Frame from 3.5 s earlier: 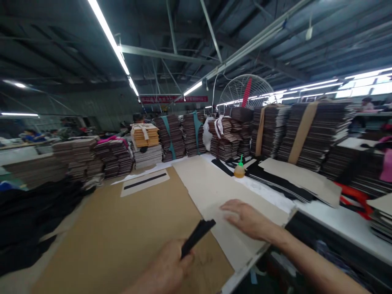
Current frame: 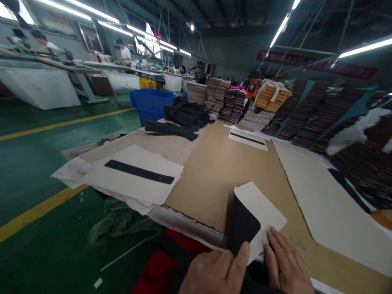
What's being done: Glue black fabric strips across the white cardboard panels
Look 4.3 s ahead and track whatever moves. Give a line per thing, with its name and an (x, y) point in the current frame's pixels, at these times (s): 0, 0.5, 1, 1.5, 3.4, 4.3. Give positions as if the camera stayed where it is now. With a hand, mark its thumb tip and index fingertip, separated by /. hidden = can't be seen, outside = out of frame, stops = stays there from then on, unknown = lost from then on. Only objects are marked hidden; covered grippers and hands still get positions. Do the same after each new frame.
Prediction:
bundle of black fabric strips: (181, 257) (214, 230) (200, 203) (189, 218) hidden (198, 198)
white cardboard panel: (256, 220) (243, 219) (237, 218) (247, 220) stops
black fabric strip: hidden hidden hidden hidden (240, 256) (241, 213)
left hand: (232, 264)/(246, 247) (204, 236)/(210, 208) (198, 211)/(195, 206) (199, 227)/(193, 230) unknown
right hand: (266, 255)/(268, 233) (273, 248)/(270, 232) (278, 249)/(275, 235) (291, 272)/(283, 257) (292, 261)/(297, 277) (281, 220)/(281, 218)

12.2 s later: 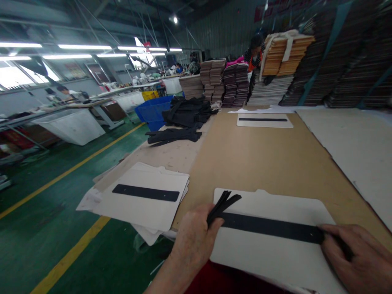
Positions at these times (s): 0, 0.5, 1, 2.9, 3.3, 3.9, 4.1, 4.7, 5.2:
bundle of black fabric strips: (217, 210) (220, 209) (222, 210) (255, 122) (236, 112) (233, 128) (235, 126) (353, 201) (363, 268)
white cardboard panel: (273, 233) (273, 233) (273, 233) (306, 127) (267, 106) (260, 119) (263, 117) (267, 120) (267, 120)
black fabric strip: (268, 226) (269, 227) (271, 227) (303, 127) (266, 106) (260, 120) (261, 118) (266, 120) (266, 120)
white cardboard panel: (377, 176) (377, 176) (377, 176) (377, 176) hidden hidden hidden outside outside
left hand: (218, 219)/(218, 211) (218, 218)/(218, 208) (218, 217)/(218, 208) (241, 124)/(248, 128) (249, 116)/(247, 112) (244, 130)/(243, 126) (244, 130)/(243, 125) (346, 203)/(356, 207) (354, 281)/(372, 254)

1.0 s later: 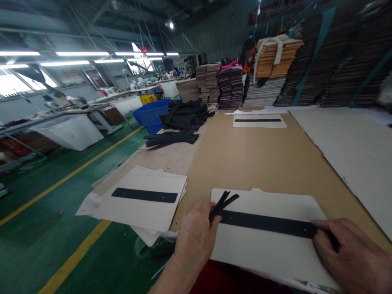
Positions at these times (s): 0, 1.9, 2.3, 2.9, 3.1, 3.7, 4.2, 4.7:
bundle of black fabric strips: (219, 209) (247, 124) (231, 114) (229, 129) (231, 128) (342, 196) (352, 258) (214, 242)
white cardboard panel: (269, 229) (293, 127) (260, 108) (255, 120) (257, 118) (261, 121) stops
black fabric strip: (266, 224) (291, 127) (259, 108) (254, 120) (256, 119) (260, 121) stops
white cardboard panel: (374, 180) (374, 180) hidden hidden hidden outside outside (269, 237)
left hand: (215, 216)/(215, 208) (233, 126)/(240, 130) (244, 117)/(242, 113) (240, 131)/(238, 127) (239, 131)/(238, 126) (335, 198)/(345, 201) (343, 271)/(360, 245) (200, 259)/(213, 230)
right hand: (318, 232)/(315, 226) (333, 134)/(312, 140) (285, 110)/(276, 111) unknown

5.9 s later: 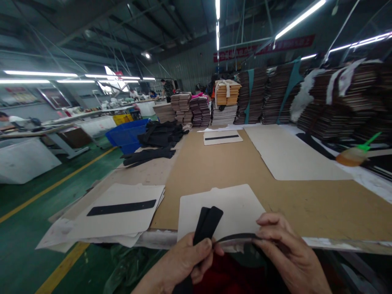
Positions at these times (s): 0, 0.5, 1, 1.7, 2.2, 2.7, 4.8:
bundle of black fabric strips: (202, 235) (203, 246) (176, 213) (185, 209) (184, 207) (184, 207) (188, 206)
black fabric strip: (236, 238) (233, 254) (219, 214) (221, 206) (219, 206) (219, 206) (222, 206)
left hand: (212, 239)/(221, 255) (217, 260)/(218, 266) (191, 221)/(188, 225) (189, 207)/(185, 204) (188, 207)/(185, 204) (189, 206)/(185, 204) (189, 209)/(191, 210)
right hand: (258, 240)/(260, 244) (259, 244)/(252, 246) (253, 203)/(249, 200) stops

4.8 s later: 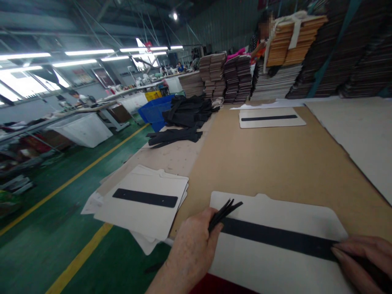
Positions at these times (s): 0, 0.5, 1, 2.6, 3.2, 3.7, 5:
bundle of black fabric strips: (217, 217) (219, 217) (220, 232) (225, 196) (233, 123) (231, 130) (307, 232)
white cardboard panel: (276, 243) (276, 243) (276, 243) (382, 250) (270, 112) (271, 117) (306, 112)
black fabric strip: (276, 237) (277, 238) (287, 249) hidden (275, 105) (272, 112) (304, 112)
white cardboard panel: (375, 151) (375, 151) (375, 151) (375, 151) (375, 151) (375, 151) outside
left hand: (219, 224)/(221, 224) (219, 225)/(220, 223) (211, 234)/(231, 226) (225, 206)/(242, 210) (248, 126)/(247, 121) (244, 134)/(248, 126) (313, 250)/(333, 222)

